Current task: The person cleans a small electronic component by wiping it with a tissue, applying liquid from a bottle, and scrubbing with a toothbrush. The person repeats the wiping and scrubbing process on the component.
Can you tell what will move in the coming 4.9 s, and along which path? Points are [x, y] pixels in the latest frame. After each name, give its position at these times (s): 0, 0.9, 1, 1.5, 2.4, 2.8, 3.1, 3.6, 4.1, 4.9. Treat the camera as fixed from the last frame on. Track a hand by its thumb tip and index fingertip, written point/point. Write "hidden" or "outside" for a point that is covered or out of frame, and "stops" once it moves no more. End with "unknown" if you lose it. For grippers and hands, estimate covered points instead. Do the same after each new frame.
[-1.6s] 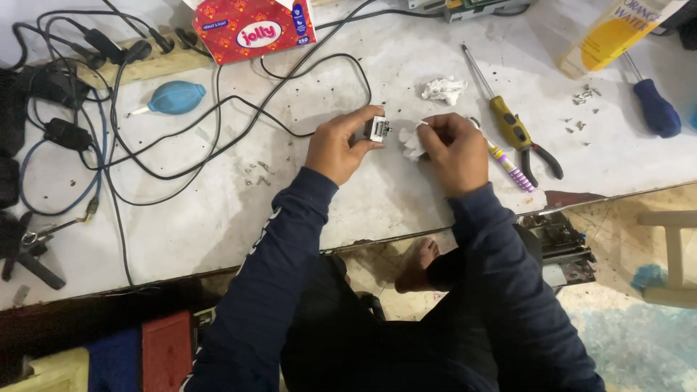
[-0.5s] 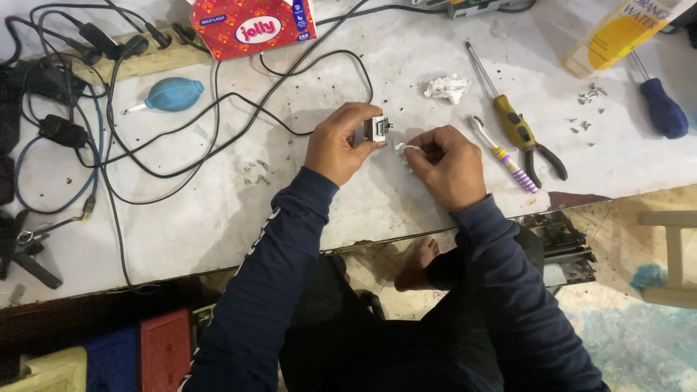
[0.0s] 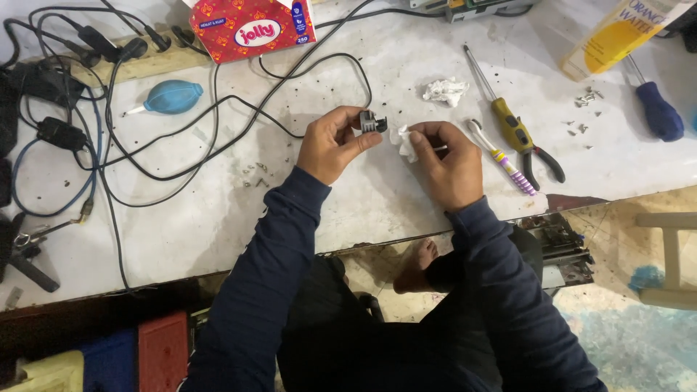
small finned electronic component: [371, 123] [372, 127] [372, 129] [370, 128] [377, 128] [364, 118] [347, 97] [380, 105] [383, 127] [408, 143]
crumpled white tissue: [405, 143] [401, 129] [385, 131] [378, 123] [396, 126] [399, 126] [402, 122] [410, 116] [408, 121] [405, 123]
left hand: [381, 135]/[371, 118] [381, 138]/[373, 121] [382, 142]/[375, 121] [381, 146]/[378, 117] [387, 149]/[382, 118] [375, 136]/[365, 97] [356, 118]/[343, 73] [358, 121]/[364, 49] [376, 146]/[363, 93] [408, 171]/[370, 112]
right hand: [413, 133]/[414, 132] [399, 126]/[406, 123] [392, 129]/[399, 126] [389, 130]/[393, 124] [395, 131]/[404, 118] [414, 125]/[413, 120] [414, 120]/[413, 118] [401, 129]/[413, 107] [397, 130]/[407, 112] [392, 131]/[398, 115]

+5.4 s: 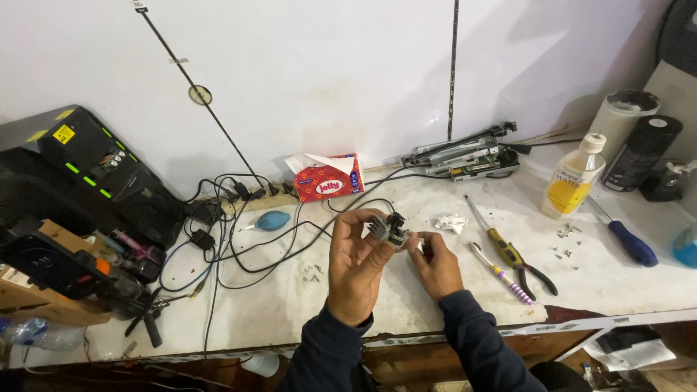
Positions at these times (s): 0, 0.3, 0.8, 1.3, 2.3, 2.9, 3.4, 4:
small finned electronic component: [389, 230] [384, 228] [377, 223] [370, 228] stops
left hand: [390, 244]/[373, 217] [389, 245]/[377, 213] [377, 244]/[365, 215] [358, 240]/[359, 217] [356, 236]/[351, 220] stops

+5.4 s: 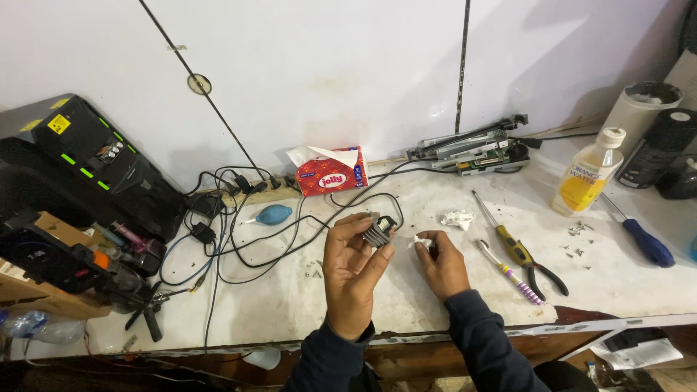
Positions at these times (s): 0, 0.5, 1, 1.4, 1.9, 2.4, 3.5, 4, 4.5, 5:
small finned electronic component: [380, 230] [388, 231] [395, 234] [376, 228] [394, 257] [393, 262] [397, 266] [392, 264] stops
crumpled white tissue: [423, 242] [421, 243] [420, 244] [417, 235] [418, 235] [402, 230] [394, 231] [397, 226] [382, 222] [382, 222]
left hand: [389, 250]/[372, 228] [398, 252]/[360, 214] [398, 249]/[385, 221] [383, 243]/[360, 214] [397, 268]/[389, 245] [400, 272]/[388, 249] [401, 277]/[393, 257] [394, 272]/[390, 254] [394, 271]/[388, 259] [399, 269]/[384, 256]
right hand: [418, 245]/[420, 239] [417, 246]/[419, 240] [416, 247]/[418, 240] [417, 241]/[421, 228] [441, 236]/[439, 222] [430, 239]/[434, 235] [429, 248]/[439, 244] [436, 248]/[440, 236] [433, 245]/[438, 232] [439, 244]/[438, 251]

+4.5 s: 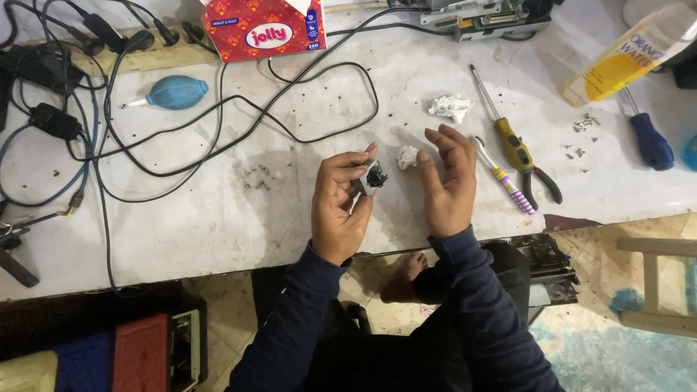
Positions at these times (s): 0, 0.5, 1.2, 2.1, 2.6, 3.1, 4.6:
small finned electronic component: [370, 177] [371, 178] [377, 173] [382, 172] [383, 171] [386, 173] [373, 168]
left hand: [372, 188]/[367, 175] [380, 187]/[362, 171] [372, 185]/[369, 165] [356, 180]/[370, 177] [362, 181]/[374, 168] [367, 186]/[368, 167] [372, 183]/[351, 157]
right hand: [424, 150]/[431, 131] [432, 148]/[427, 157] [387, 194]/[395, 161] [393, 186]/[400, 172] [391, 186]/[400, 163] [387, 188]/[403, 166] [384, 184]/[397, 172]

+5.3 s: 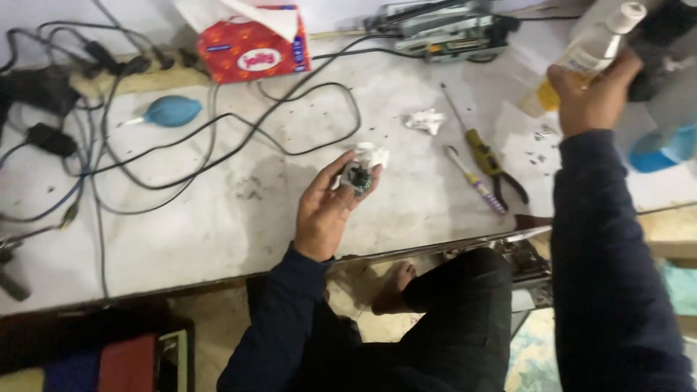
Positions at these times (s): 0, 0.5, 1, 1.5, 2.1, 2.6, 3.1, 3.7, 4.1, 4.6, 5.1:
small finned electronic component: [356, 177] [342, 172] [346, 171] [348, 176] [347, 178] [342, 163] [353, 168] [373, 168] stops
plastic bottle with orange label: [583, 60] [562, 95] [496, 152] [451, 157] [458, 164] [481, 171] [497, 174] [498, 171] [480, 168] [472, 171] [464, 170]
left hand: [348, 189]/[353, 157] [331, 183]/[341, 156] [327, 181]/[351, 167] [335, 187]/[358, 173] [361, 192]/[350, 151] [334, 163]/[341, 154] [346, 168]/[363, 140] [376, 185]/[373, 152] [371, 183]/[375, 154] stops
right hand: [551, 70]/[620, 47] [541, 113]/[589, 49] [480, 173]/[513, 112] [444, 178]/[454, 130] [442, 185]/[454, 134] [458, 190]/[474, 135] [471, 193]/[486, 140] [473, 189]/[493, 134] [461, 183]/[467, 144] [457, 184]/[452, 148] [450, 180]/[442, 149]

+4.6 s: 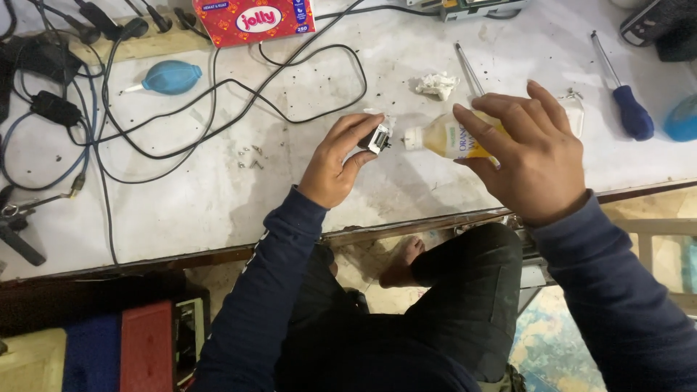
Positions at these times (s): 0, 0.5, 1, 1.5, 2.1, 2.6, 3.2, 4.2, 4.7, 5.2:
small finned electronic component: [377, 139] [378, 139] [378, 140] [378, 139] [377, 139] [378, 139] [375, 136] [367, 126] [372, 110] [365, 95]
plastic bottle with orange label: [481, 135] [473, 134] [472, 133] [471, 133] [471, 132] [472, 133] [576, 41] [580, 28] stops
purple and white toothbrush: [487, 150] [487, 150] [487, 150] [487, 150] [487, 150] [487, 150] [487, 150] [468, 122] [447, 146] [422, 113]
left hand: [372, 151]/[381, 117] [374, 151]/[383, 119] [375, 151]/[382, 118] [375, 152]/[381, 118] [374, 152]/[381, 118] [375, 152]/[380, 119] [370, 149]/[378, 115] [365, 142]/[362, 105] [368, 126]/[377, 96] [365, 112]/[368, 80]
right hand: [465, 152]/[461, 111] [459, 147]/[449, 112] [454, 142]/[446, 111] [454, 140]/[445, 111] [454, 142]/[445, 112] [454, 145]/[446, 112] [559, 48]/[612, 11] [470, 144]/[477, 133] [449, 152]/[443, 138] [401, 126]/[411, 121]

